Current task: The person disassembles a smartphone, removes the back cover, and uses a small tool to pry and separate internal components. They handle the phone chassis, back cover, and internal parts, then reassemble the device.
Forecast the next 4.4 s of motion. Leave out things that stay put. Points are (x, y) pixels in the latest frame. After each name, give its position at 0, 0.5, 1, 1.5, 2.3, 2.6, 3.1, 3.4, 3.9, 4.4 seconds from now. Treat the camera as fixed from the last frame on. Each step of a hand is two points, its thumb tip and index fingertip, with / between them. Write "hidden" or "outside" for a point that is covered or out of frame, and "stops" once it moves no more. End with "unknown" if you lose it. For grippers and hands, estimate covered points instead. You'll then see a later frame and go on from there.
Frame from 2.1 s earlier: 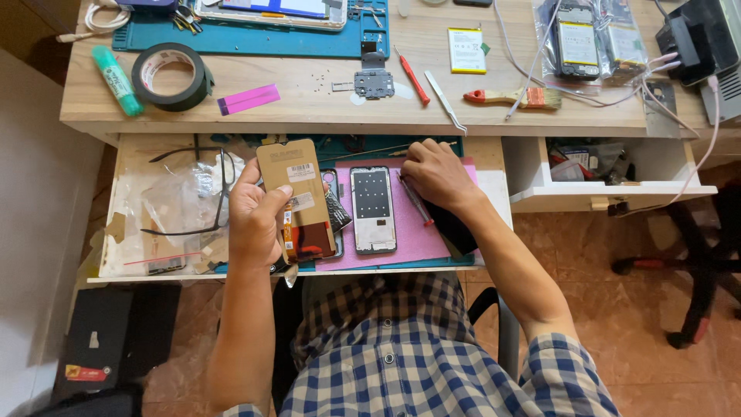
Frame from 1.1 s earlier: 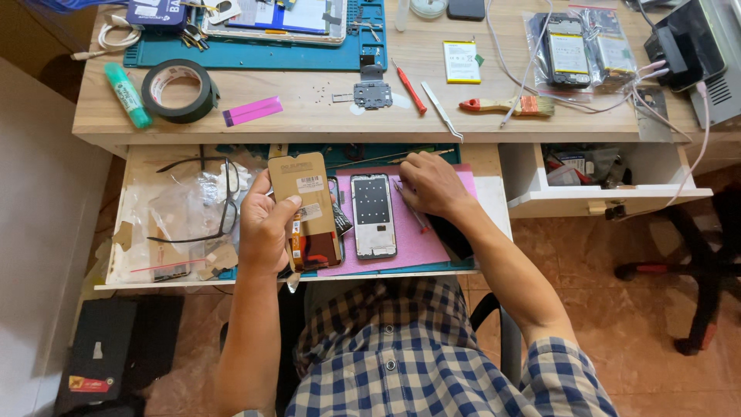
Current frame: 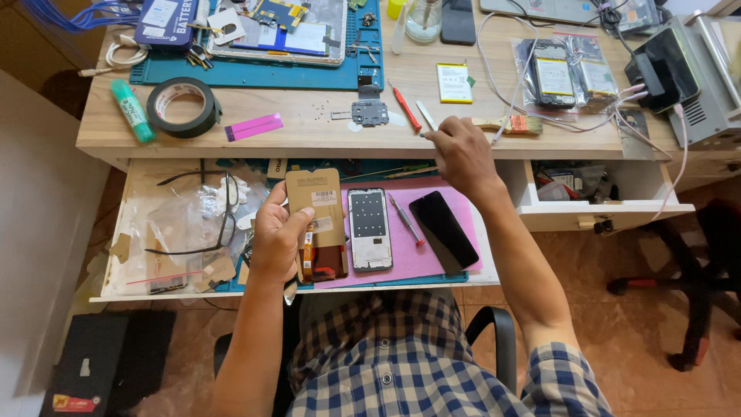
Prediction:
gold-backed phone display panel: (316, 224) (320, 225) (320, 226) (322, 230) (383, 190) (410, 179) (454, 158) (450, 160) (452, 159) (448, 163)
opened phone chassis: (369, 229) (369, 229) (369, 229) (369, 229) (369, 229) (369, 229) (369, 229) (375, 231) (376, 227) (366, 204)
left hand: (314, 216)/(309, 186) (317, 218)/(313, 188) (318, 218)/(314, 186) (319, 221)/(316, 190) (354, 173)/(363, 161) (351, 162)/(365, 157) (390, 229)/(347, 189) (376, 227)/(337, 195) (370, 203)/(367, 209) (342, 176)/(355, 176)
right hand: (438, 150)/(433, 148) (420, 148)/(426, 147) (416, 146)/(416, 145) (413, 136)/(430, 124) (413, 180)/(366, 203) (436, 174)/(389, 188) (488, 163)/(421, 173) (480, 163)/(420, 172) (482, 164)/(423, 168) (485, 166)/(422, 176)

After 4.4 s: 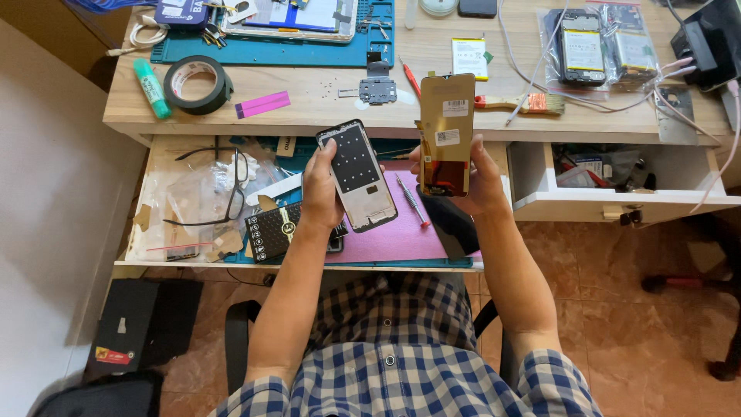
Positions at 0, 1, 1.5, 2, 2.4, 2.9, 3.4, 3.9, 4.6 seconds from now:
gold-backed phone display panel: (446, 134) (364, 209) (360, 215) (357, 222) stops
opened phone chassis: (357, 175) (295, 189) (303, 194) (331, 203) (332, 203) (334, 203) (330, 185) (319, 181) (318, 191)
left hand: (339, 147)/(352, 148) (284, 161)/(325, 138) (265, 164)/(312, 138) (326, 187)/(325, 142) (313, 192)/(334, 146) (310, 194)/(333, 146) (318, 189)/(295, 143) (308, 189)/(272, 153) (291, 202)/(299, 141)
right hand: (489, 140)/(424, 151) (388, 208)/(381, 186) (385, 220)/(389, 198) (341, 227)/(342, 218) (340, 228)/(346, 227) (341, 226)/(344, 222) (347, 208)/(349, 213) (340, 207)/(341, 211) (331, 220)/(340, 216)

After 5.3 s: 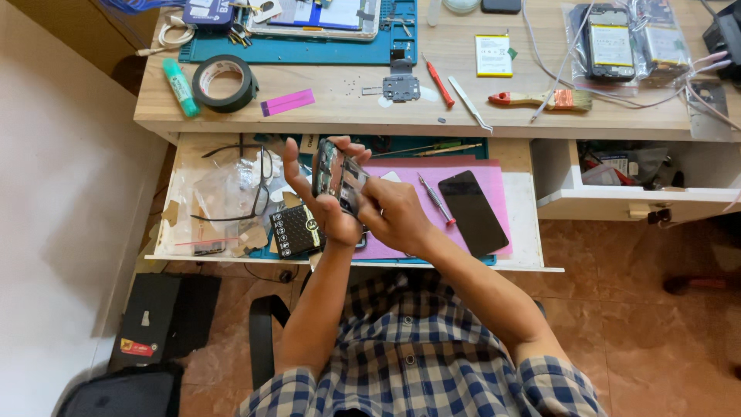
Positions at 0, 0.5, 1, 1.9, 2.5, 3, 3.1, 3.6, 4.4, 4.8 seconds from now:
left hand: (323, 208)/(289, 149) (309, 181)/(299, 133) (337, 176)/(359, 145) (338, 198)/(352, 148) (308, 167)/(369, 149) (320, 177)/(360, 149) (323, 175)/(358, 148) (319, 174)/(358, 150) (319, 159)/(378, 156) (319, 166)/(379, 156)
right hand: (364, 205)/(369, 210) (362, 199)/(365, 207) (360, 212)/(363, 202) (367, 207)/(374, 211) (357, 220)/(369, 206) (363, 210)/(372, 210) (365, 210)/(372, 211) (367, 206)/(371, 211) (376, 206)/(382, 204) (368, 204)/(380, 198)

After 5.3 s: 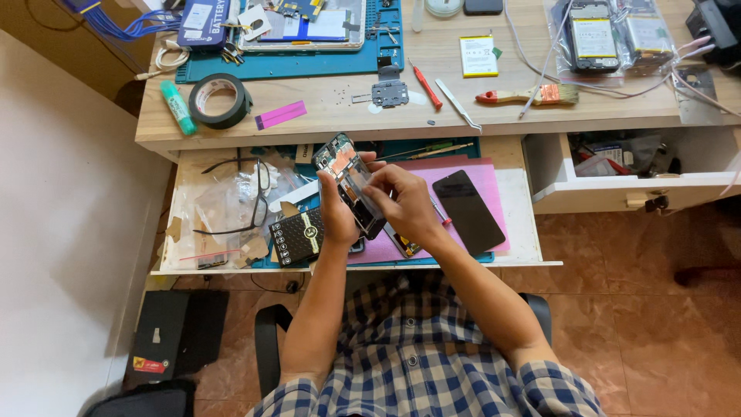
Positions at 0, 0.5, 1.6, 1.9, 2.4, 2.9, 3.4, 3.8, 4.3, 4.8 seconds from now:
opened phone chassis: (351, 184) (354, 185) (354, 186) (353, 191) (367, 199) (374, 204) (379, 206) (377, 203) (376, 205) (370, 198)
left hand: (314, 181)/(371, 166) (321, 180)/(364, 163) (311, 184)/(368, 161) (304, 174)/(367, 153) (333, 182)/(379, 173) (347, 184)/(386, 182) (354, 184)/(390, 182) (344, 176)/(387, 177) (346, 175)/(388, 180) (338, 173)/(389, 176)
right hand: (366, 195)/(369, 192) (365, 190)/(370, 193) (372, 190)/(387, 166) (376, 196)/(383, 157) (372, 198)/(376, 196) (369, 203)/(372, 195) (375, 201)/(374, 195) (381, 194)/(375, 195) (375, 196)/(375, 193) (376, 216)/(382, 221)

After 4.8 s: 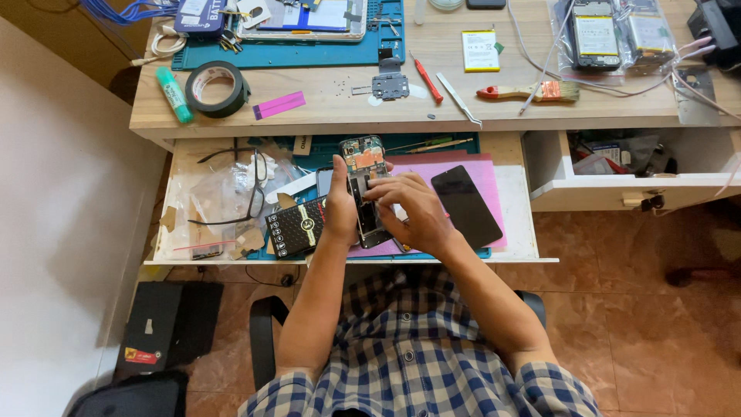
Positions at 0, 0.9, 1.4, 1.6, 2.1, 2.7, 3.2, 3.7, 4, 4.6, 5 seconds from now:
opened phone chassis: (369, 191) (368, 191) (359, 187) (356, 185) (348, 179) (357, 183) (370, 190) (362, 182) stops
left hand: (337, 164)/(388, 169) (335, 167)/(391, 171) (322, 158)/(376, 160) (316, 159)/(371, 159) (310, 169)/(363, 152) (320, 174)/(359, 156) (357, 193)/(358, 178) (379, 210)/(350, 173) (386, 213)/(347, 169) (391, 216)/(340, 164) (393, 217)/(340, 163)
right hand: (375, 209)/(381, 214) (380, 212)/(379, 215) (379, 223)/(378, 227) (374, 228)/(375, 231) (371, 230)/(376, 229) (376, 218)/(379, 218) (386, 213)/(387, 214) (396, 216)/(395, 214) (397, 218)/(399, 217) (398, 220)/(402, 219) (400, 215)/(405, 216)

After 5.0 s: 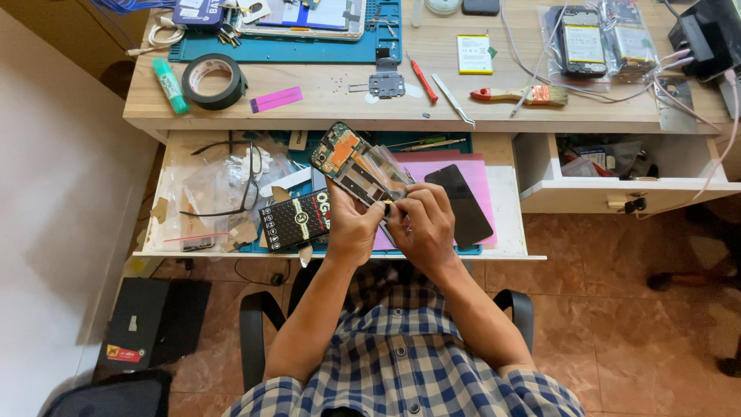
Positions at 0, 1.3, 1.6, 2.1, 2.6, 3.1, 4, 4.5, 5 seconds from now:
gold-backed phone display panel: (391, 215) (391, 215) (391, 215) (391, 215) (391, 215) (380, 205) (374, 211) (404, 195) (444, 190)
opened phone chassis: (358, 173) (360, 175) (359, 176) (357, 180) (298, 173) (303, 178) (299, 185) (303, 186) (327, 187)
small flex cable piece: hidden hidden hidden (412, 185) (367, 166) (378, 162) stops
left hand: (387, 212)/(337, 157) (386, 213)/(352, 166) (390, 211)/(361, 174) (379, 211)/(355, 181) (311, 186)/(288, 157) (323, 198)/(293, 161) (322, 207)/(293, 167) (328, 216)/(302, 169) (346, 212)/(332, 171)
right hand: (395, 208)/(400, 210) (403, 203)/(407, 206) (404, 205)/(408, 211) (421, 190)/(421, 197) (369, 165)/(368, 157) (384, 222)/(399, 194) (372, 209)/(394, 198) (428, 185)/(427, 191) (480, 188)/(439, 172)

